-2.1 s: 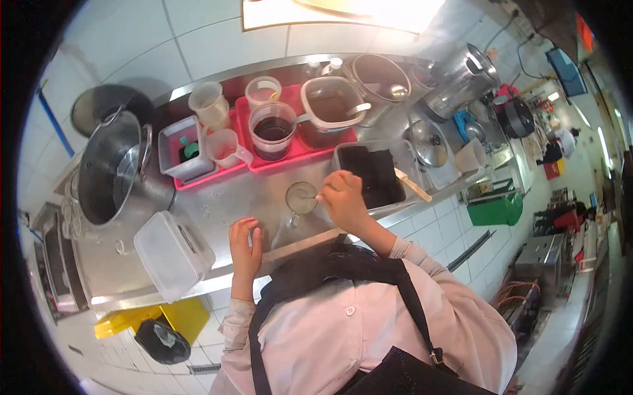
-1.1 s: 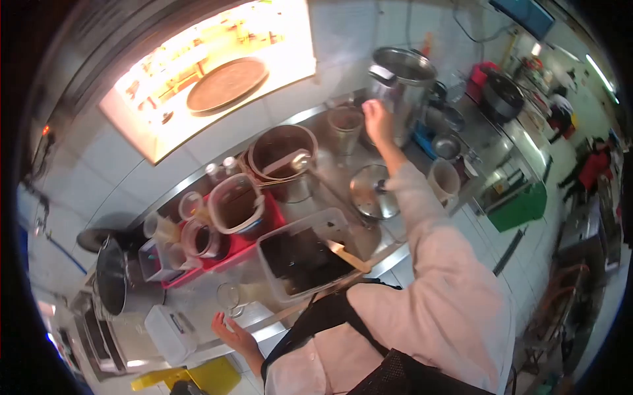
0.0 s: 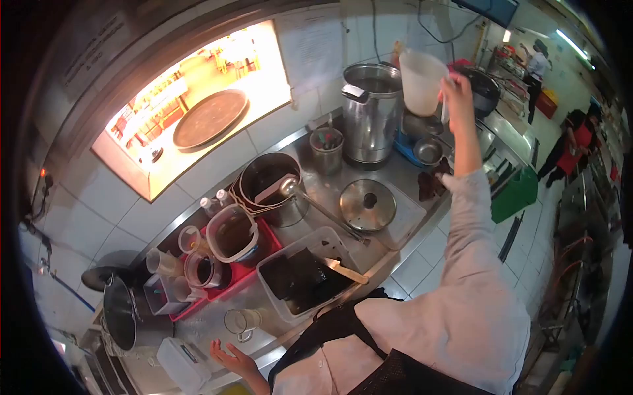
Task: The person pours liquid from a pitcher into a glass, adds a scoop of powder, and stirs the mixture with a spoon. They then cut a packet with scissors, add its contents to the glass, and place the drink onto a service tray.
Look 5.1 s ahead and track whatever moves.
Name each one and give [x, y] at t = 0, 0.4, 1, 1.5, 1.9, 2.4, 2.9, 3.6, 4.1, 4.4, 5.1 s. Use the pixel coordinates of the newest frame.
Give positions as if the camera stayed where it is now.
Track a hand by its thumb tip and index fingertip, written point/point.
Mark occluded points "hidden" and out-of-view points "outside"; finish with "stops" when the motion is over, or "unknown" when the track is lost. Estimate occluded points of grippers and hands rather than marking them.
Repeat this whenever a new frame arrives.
translucent plastic pitcher: [422, 83] [320, 84] [221, 305] [217, 310] [237, 244] [366, 62] [382, 24] [126, 325] [122, 305] [108, 277] [247, 310]
left hand: [226, 345]/[215, 342] [230, 365]/[222, 364] [223, 382]/[216, 381] [217, 385]/[211, 382] [222, 378]/[216, 376] [233, 379]/[226, 376] [236, 391]/[230, 391] outside outside outside outside
right hand: [442, 81]/[448, 77] [350, 58]/[349, 46] [207, 296]/[199, 289] [203, 304]/[194, 296] [244, 215]/[243, 203] [368, 67]/[375, 50] [358, 53]/[357, 36] [128, 325]/[119, 324] [112, 298]/[110, 294] [101, 267]/[100, 262] [237, 308]/[236, 297]

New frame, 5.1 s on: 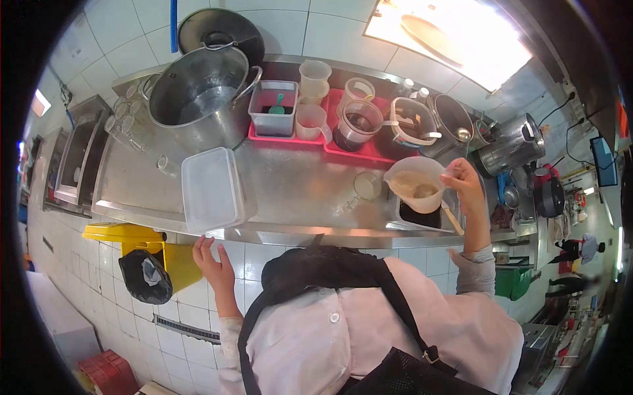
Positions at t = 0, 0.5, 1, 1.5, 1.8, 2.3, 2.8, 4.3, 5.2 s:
translucent plastic pitcher: [415, 185] [415, 188] [415, 187] [415, 188] [412, 184] [301, 185] [283, 175] [285, 168] [285, 168]
left hand: [218, 248]/[212, 241] [238, 255]/[231, 249] [239, 261]/[232, 255] [231, 258]/[224, 252] [227, 256]/[219, 250] [219, 275]/[210, 271] [241, 327]/[232, 326] [403, 341]/[389, 347] [415, 327]/[399, 334]
right hand: [443, 176]/[450, 168] [435, 182]/[443, 173] [435, 181]/[443, 172] [435, 182]/[444, 173] [442, 177]/[447, 171] [336, 182]/[337, 176] [304, 201]/[312, 187] [411, 270]/[414, 264] [458, 223]/[466, 220]

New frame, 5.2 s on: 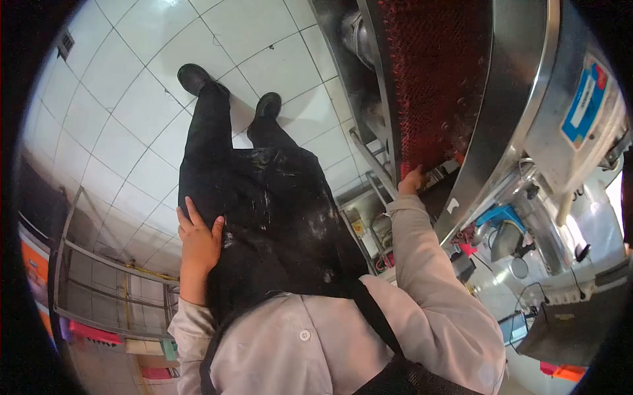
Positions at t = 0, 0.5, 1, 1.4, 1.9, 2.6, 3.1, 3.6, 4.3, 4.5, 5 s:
left hand: [218, 218]/[184, 198] [242, 196]/[203, 171] [250, 187]/[207, 159] [245, 180]/[205, 153] [235, 183]/[190, 154] [247, 180]/[202, 151] [273, 124]/[222, 80] unknown
right hand: [422, 164]/[428, 174] [446, 166]/[448, 155] [436, 152]/[441, 156] [404, 165]/[409, 169] [398, 164]/[403, 168] [392, 156]/[397, 160] [338, 169]/[352, 159] [590, 131]/[562, 88] unknown

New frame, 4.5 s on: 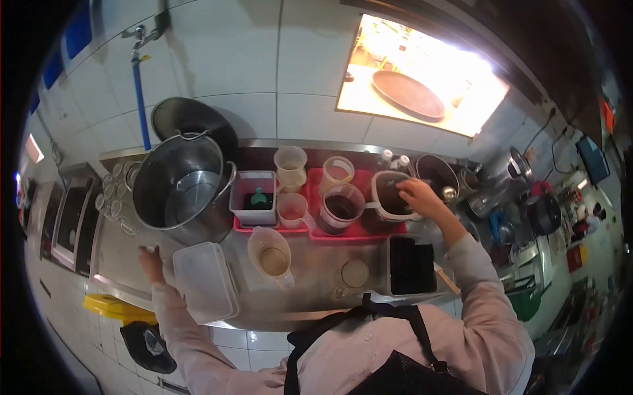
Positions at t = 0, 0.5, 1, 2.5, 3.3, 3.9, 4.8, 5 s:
small shot glass: [149, 249] [183, 308] [393, 280] [405, 186] [409, 176] [399, 157] [374, 96] [374, 97]
small metal syrup ladle: [413, 207] [411, 207] [420, 204] [441, 165] [461, 166] [443, 158] [416, 216] [414, 204]
left hand: [159, 248]/[146, 245] [166, 309]/[169, 292] [391, 285]/[378, 262] [415, 196]/[399, 184] [419, 186]/[405, 175] [414, 161]/[395, 151] [381, 104]/[362, 82] [377, 128]/[360, 111]
right hand: [402, 194]/[399, 187] [415, 206]/[422, 198] [425, 207]/[433, 204] [468, 143]/[469, 147] [480, 175]/[483, 174] [483, 159]/[484, 163] [431, 215]/[430, 206] [419, 238]/[420, 223]

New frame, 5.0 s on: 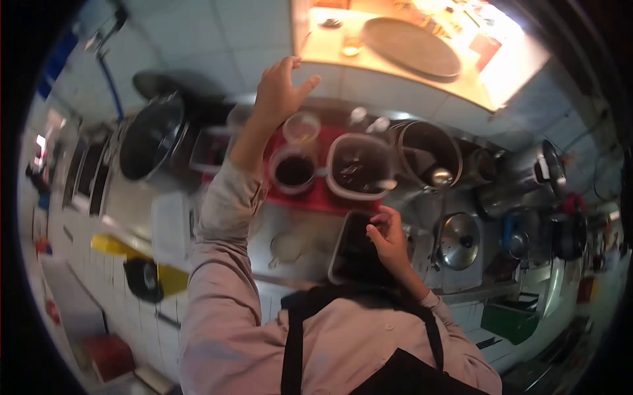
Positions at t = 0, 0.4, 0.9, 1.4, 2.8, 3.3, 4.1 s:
glass mug with handle: [286, 249] [286, 249] [286, 249] [286, 249] [431, 30] [427, 38] [431, 35]
left hand: [316, 80]/[298, 61] [265, 242]/[260, 230] [281, 267]/[276, 254] [268, 280]/[273, 270] [262, 258]/[237, 270] [273, 251]/[245, 261] [264, 254]/[236, 263]
right hand: [370, 228]/[380, 208] [301, 285]/[300, 265] [286, 282]/[288, 268] [310, 272]/[306, 275] [451, 26]/[454, 35] [444, 34]/[443, 44] [337, 16]/[340, 17]

